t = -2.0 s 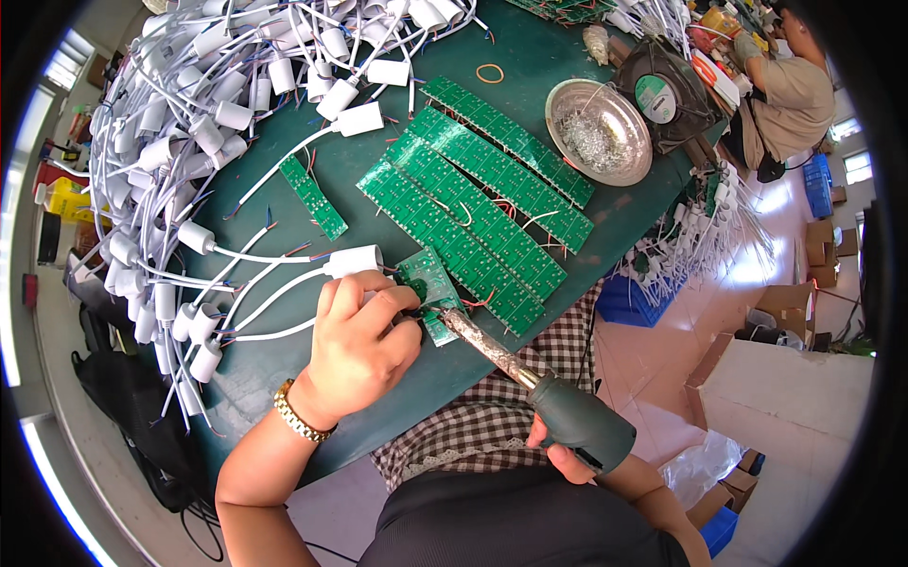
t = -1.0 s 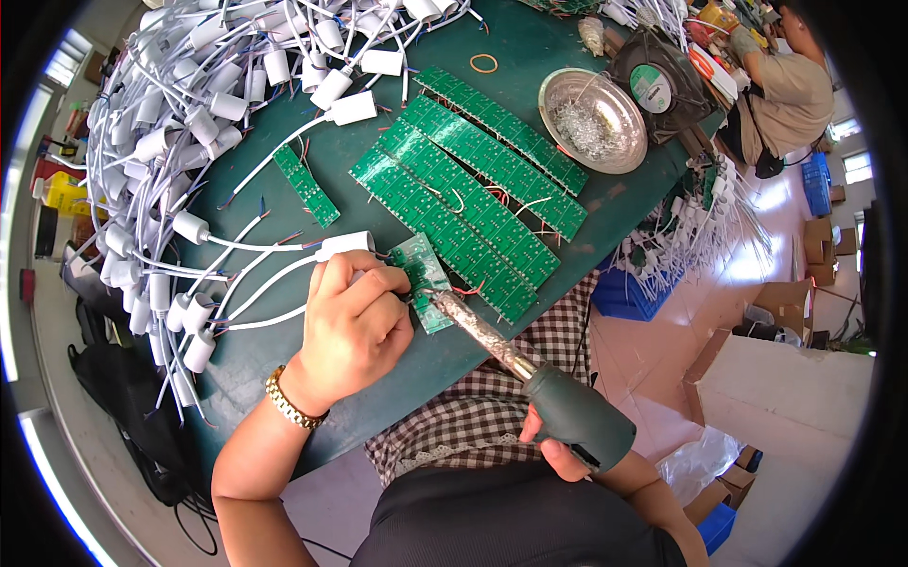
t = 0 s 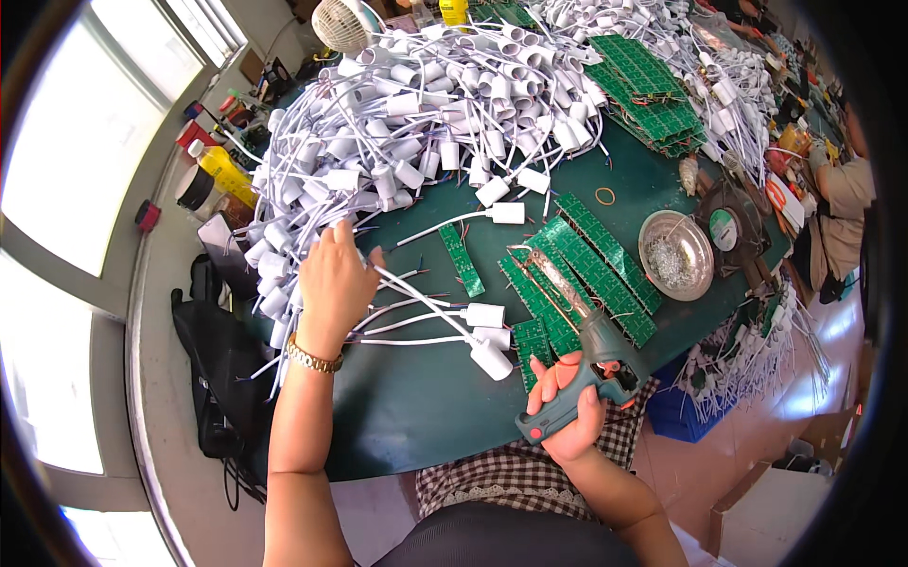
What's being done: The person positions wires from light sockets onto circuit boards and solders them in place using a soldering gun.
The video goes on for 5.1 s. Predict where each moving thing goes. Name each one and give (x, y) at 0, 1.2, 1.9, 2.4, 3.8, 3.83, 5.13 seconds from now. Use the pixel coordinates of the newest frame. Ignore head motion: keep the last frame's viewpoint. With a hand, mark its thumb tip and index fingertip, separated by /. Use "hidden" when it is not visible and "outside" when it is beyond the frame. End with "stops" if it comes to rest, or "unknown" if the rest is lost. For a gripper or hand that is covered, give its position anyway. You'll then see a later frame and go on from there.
dark green soldering gun: (596, 340) (604, 345) (632, 408) (606, 444) (591, 474) (592, 474) (586, 481)
left hand: (373, 255)/(357, 230) (511, 396)/(520, 387) (504, 398)/(509, 389) (498, 389)/(502, 387) stops
right hand: (593, 390)/(564, 354) (586, 393)/(572, 355) (609, 454)/(600, 416) (583, 490)/(578, 452) (572, 505)/(571, 493) (572, 505)/(572, 493) (564, 509)/(571, 487)

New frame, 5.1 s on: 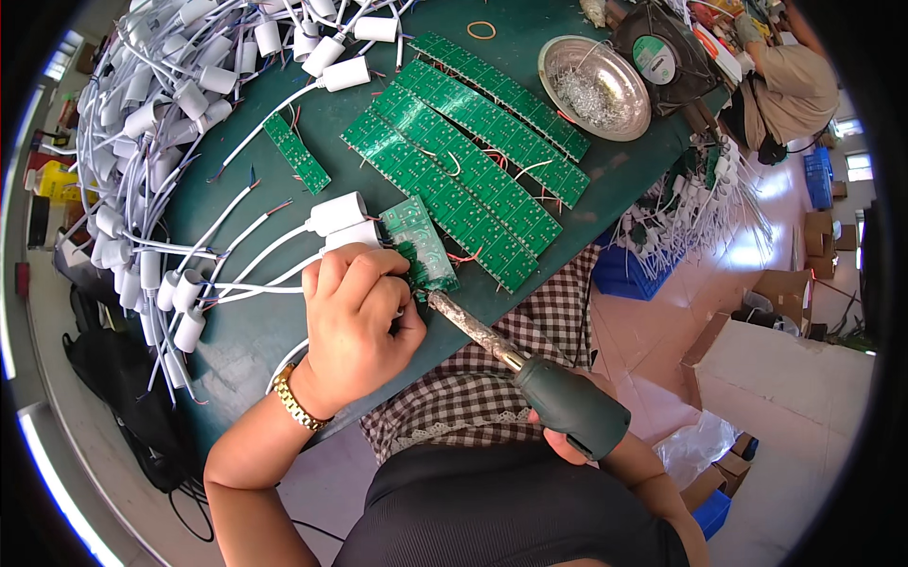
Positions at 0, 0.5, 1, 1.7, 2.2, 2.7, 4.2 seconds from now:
dark green soldering gun: (546, 386) (586, 364) (591, 346) (544, 370) (574, 364) (614, 338) (553, 385)
right hand: (531, 422)/(530, 397) (567, 426)/(550, 384) (573, 416)/(556, 357) (534, 425)/(533, 403) (555, 399)/(554, 376) (594, 405)/(598, 352) (544, 431)/(534, 405)

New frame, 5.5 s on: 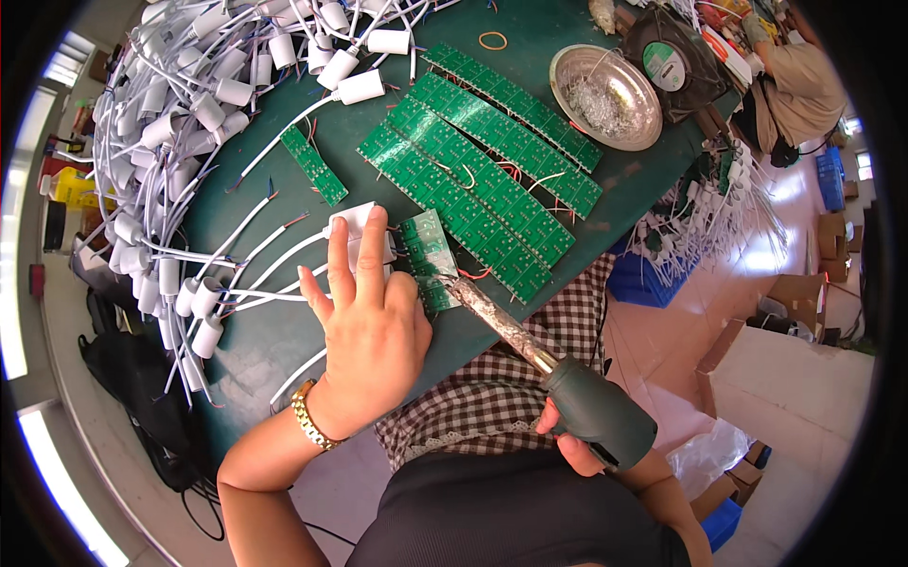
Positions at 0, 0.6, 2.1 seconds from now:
dark green soldering gun: (573, 387) (577, 379) (675, 295)
small green circuit board: (433, 261) (433, 261) (466, 15)
white light socket with cable: (353, 220) (353, 220) (322, 17)
white light socket with cable: (357, 249) (357, 249) outside
left hand: (405, 301)/(395, 306) (399, 303)/(394, 303) (218, 73)/(225, 51)
right hand: (553, 441)/(551, 421) (552, 436)/(547, 399) (659, 335)/(641, 300)

